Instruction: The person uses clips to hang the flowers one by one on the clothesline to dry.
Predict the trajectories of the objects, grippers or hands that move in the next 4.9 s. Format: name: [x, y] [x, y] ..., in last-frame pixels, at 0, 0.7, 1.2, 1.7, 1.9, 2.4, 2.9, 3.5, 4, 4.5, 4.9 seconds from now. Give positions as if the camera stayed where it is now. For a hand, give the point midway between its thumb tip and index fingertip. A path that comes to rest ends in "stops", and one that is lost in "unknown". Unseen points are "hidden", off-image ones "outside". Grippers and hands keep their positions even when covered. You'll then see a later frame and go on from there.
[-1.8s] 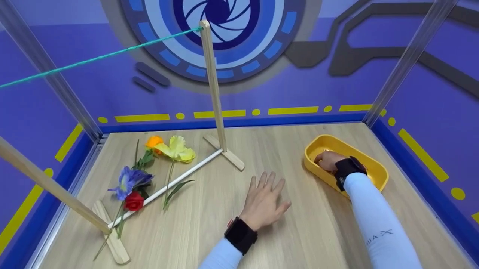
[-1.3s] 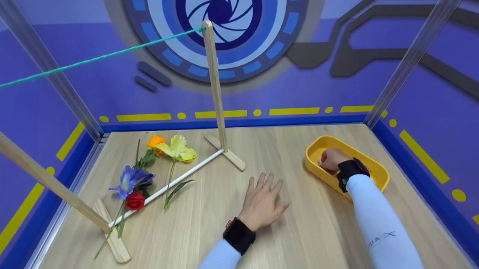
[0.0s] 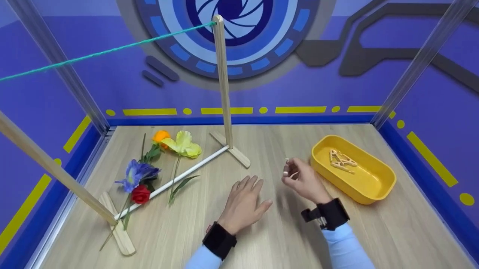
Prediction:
pale pink clip: [287, 167] [270, 181] [270, 181] [269, 183] [269, 183] [268, 181] [268, 183] [270, 182] [273, 179] [277, 177] [278, 177]
left hand: [269, 192] [269, 195] [265, 192] [265, 192] [267, 193] [266, 186] [267, 188] [268, 187] [241, 176] [197, 167] [176, 175]
right hand: [286, 176] [270, 186] [274, 184] [275, 184] [274, 184] [271, 182] [272, 183] [273, 183] [276, 180] [280, 178] [281, 178]

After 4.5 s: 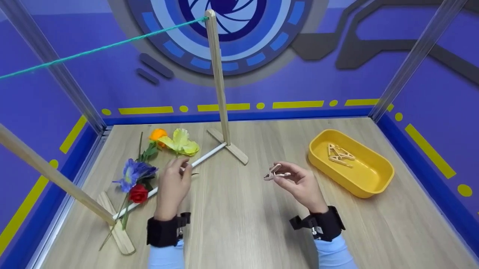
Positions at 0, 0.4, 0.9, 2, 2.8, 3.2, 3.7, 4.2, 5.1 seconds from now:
yellow artificial flower: [179, 145] [179, 145] [179, 145] [180, 147] [188, 141] [194, 137] [196, 132] [199, 132] [261, 145]
pale pink clip: [275, 173] [276, 173] [277, 173] [278, 172] [279, 172] [279, 171] [279, 171] [280, 171] [284, 170]
left hand: [194, 165] [174, 174] [173, 184] [177, 191] [191, 180] [191, 178] [198, 175] [209, 179] [230, 192]

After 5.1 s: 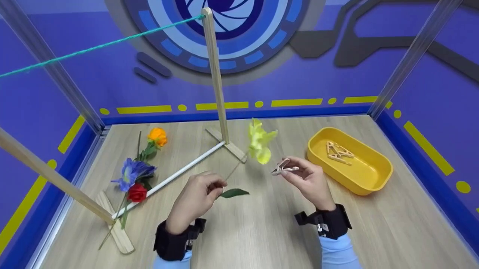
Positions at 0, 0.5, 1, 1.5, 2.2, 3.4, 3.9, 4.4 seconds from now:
yellow artificial flower: [258, 143] [279, 189] [277, 194] [275, 192] [275, 192] [234, 229] [225, 218] [208, 216]
pale pink clip: [282, 168] [285, 167] [284, 167] [282, 169] [281, 170] [279, 170] [272, 172] [253, 158]
left hand: [228, 191] [233, 194] [225, 195] [226, 191] [245, 199] [231, 184] [220, 165] [207, 169]
right hand: [285, 169] [288, 168] [287, 169] [284, 171] [282, 171] [281, 172] [273, 175] [254, 162]

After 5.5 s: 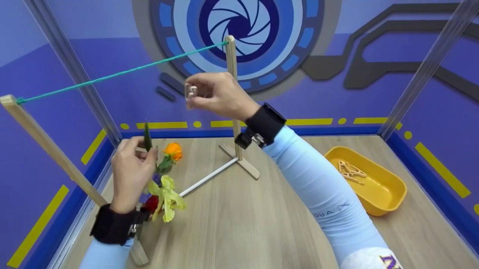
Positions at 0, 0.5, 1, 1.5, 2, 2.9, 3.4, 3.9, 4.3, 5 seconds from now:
yellow artificial flower: [164, 196] [151, 183] [144, 174] [140, 170] [132, 167] [122, 169] [115, 166] [112, 167] [118, 167] [126, 170]
pale pink clip: [190, 93] [137, 68] [112, 59] [88, 64] [84, 73] [86, 64] [84, 74] [82, 76] [79, 73] [78, 77]
left hand: [157, 148] [137, 133] [126, 124] [121, 121] [114, 116] [108, 116] [107, 116] [106, 115] [105, 114] [112, 118]
right hand: [190, 100] [139, 79] [112, 71] [96, 73] [93, 81] [87, 69] [90, 79] [87, 82] [82, 81] [83, 87]

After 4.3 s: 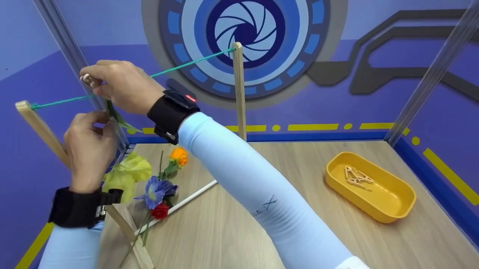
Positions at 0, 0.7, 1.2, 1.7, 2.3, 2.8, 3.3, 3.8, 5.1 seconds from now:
yellow artificial flower: [127, 173] [135, 176] stops
pale pink clip: [91, 81] [90, 84] [96, 90] stops
left hand: [115, 121] [122, 125] [123, 127] [121, 133] [169, 156] [214, 181] [236, 186] [246, 189] [288, 197]
right hand: [93, 89] [94, 94] [105, 88] [173, 112] [283, 156] [319, 182] [326, 185] [335, 187] [357, 177]

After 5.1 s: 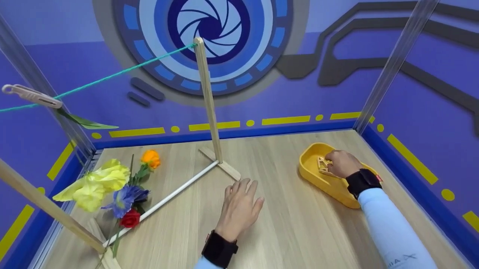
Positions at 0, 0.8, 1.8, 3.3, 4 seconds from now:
light orange clip: [328, 171] hidden [324, 167] [298, 171] [265, 193]
right hand: [328, 166] [326, 175] [327, 170] [298, 170] [267, 191]

